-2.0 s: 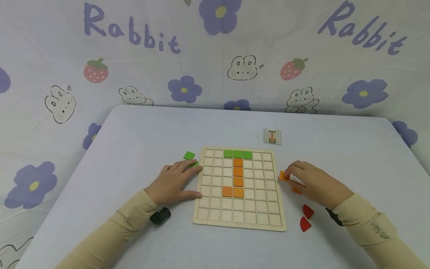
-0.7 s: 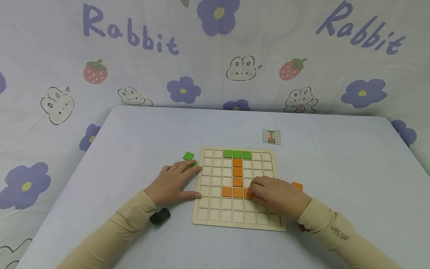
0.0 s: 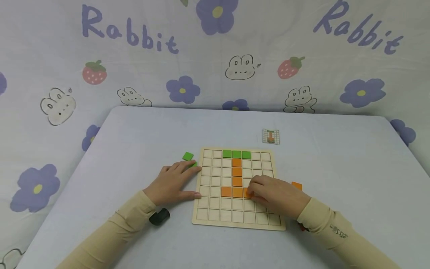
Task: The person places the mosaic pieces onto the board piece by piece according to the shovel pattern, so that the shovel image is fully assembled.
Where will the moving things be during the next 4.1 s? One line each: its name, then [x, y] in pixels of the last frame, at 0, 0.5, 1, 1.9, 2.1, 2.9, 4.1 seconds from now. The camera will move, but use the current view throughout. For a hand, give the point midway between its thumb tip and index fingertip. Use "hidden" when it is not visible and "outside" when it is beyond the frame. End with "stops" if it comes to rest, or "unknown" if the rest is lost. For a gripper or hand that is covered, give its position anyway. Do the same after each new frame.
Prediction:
orange square tile: [296, 186] [296, 186] [298, 183] [297, 187] [296, 186] [291, 181] [242, 198]
right hand: [252, 192] [259, 188] [295, 182] [295, 185] [294, 185] [291, 182] [247, 197]

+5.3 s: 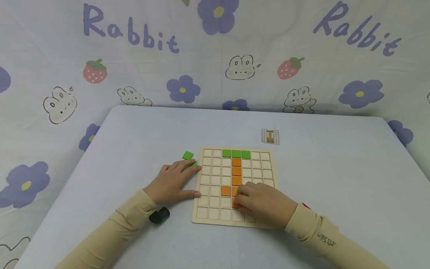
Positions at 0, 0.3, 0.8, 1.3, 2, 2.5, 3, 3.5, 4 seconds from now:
green square tile: hidden hidden hidden hidden [178, 171] [177, 170] [177, 172] [184, 170] [194, 177]
left hand: [206, 176] [206, 176] [206, 175] [202, 172] [183, 167] [183, 168] [184, 168] [190, 167] [198, 174]
right hand: [240, 199] [254, 174] [267, 170] stops

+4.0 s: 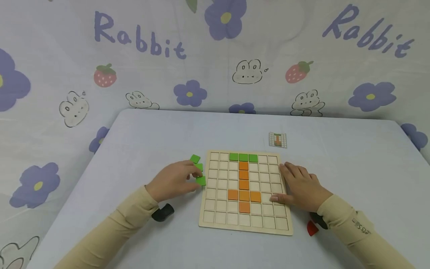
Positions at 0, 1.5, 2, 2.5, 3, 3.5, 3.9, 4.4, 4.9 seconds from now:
green square tile: [201, 181] [232, 204] stops
left hand: [206, 178] [236, 199] [237, 200] [230, 190] [205, 158] [200, 155] stops

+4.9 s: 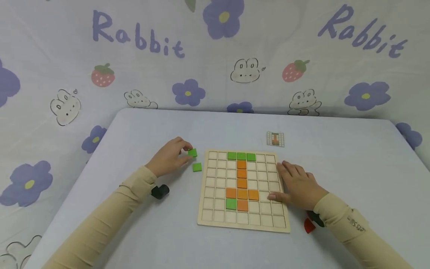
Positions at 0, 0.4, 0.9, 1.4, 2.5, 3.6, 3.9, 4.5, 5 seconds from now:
green square tile: [193, 153] [209, 160] [231, 181] [250, 195] [255, 206] stops
left hand: [199, 152] [215, 159] [235, 179] [252, 190] [257, 200] [248, 184] [230, 166] [210, 160] [205, 164]

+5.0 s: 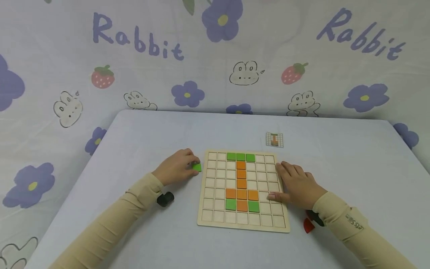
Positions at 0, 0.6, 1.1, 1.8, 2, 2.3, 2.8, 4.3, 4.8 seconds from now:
green square tile: [197, 167] [197, 169] [200, 167] [228, 187] [235, 196] [238, 208] [242, 218] stops
left hand: [204, 166] [204, 167] [208, 166] [234, 184] [241, 191] [244, 202] [242, 214] [241, 204] [235, 199]

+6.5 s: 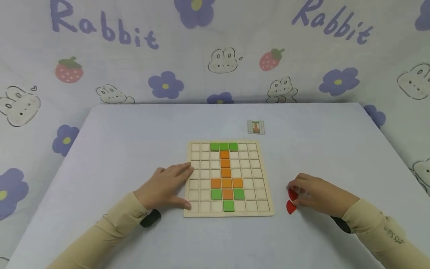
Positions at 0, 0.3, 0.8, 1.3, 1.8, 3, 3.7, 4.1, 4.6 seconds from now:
red quarter-circle tile: [293, 194] [293, 195] [293, 196] [291, 198] [291, 197] [250, 187] [218, 201] [215, 205] [216, 207]
right hand: [287, 191] [288, 192] [287, 193] [286, 195] [286, 194] [249, 185] [219, 197] [215, 198] [217, 200]

